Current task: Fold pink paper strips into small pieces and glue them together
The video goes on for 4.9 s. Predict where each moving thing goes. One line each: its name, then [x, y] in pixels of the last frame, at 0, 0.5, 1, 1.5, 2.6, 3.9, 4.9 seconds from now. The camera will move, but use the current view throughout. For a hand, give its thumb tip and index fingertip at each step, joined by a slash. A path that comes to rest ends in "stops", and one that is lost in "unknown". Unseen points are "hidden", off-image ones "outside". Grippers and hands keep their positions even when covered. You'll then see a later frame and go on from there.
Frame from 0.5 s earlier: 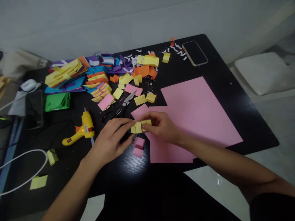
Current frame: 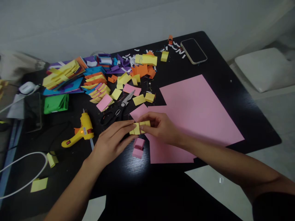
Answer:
yellow and pink folded paper strip: [140, 128] [139, 128] [140, 127] [140, 129] [135, 128] [132, 128] [129, 128]
left hand: [136, 137]/[137, 128] [135, 136]/[137, 129] [135, 134]/[132, 123] [134, 132]/[134, 133] [133, 131]/[132, 128] [130, 129]/[129, 127] [129, 130]/[127, 128]
right hand: [139, 129]/[137, 123] [139, 129]/[137, 124] [137, 131]/[138, 124] [136, 132]/[137, 126] [148, 110]/[150, 118] [146, 121]/[149, 119] [142, 121]/[148, 112]

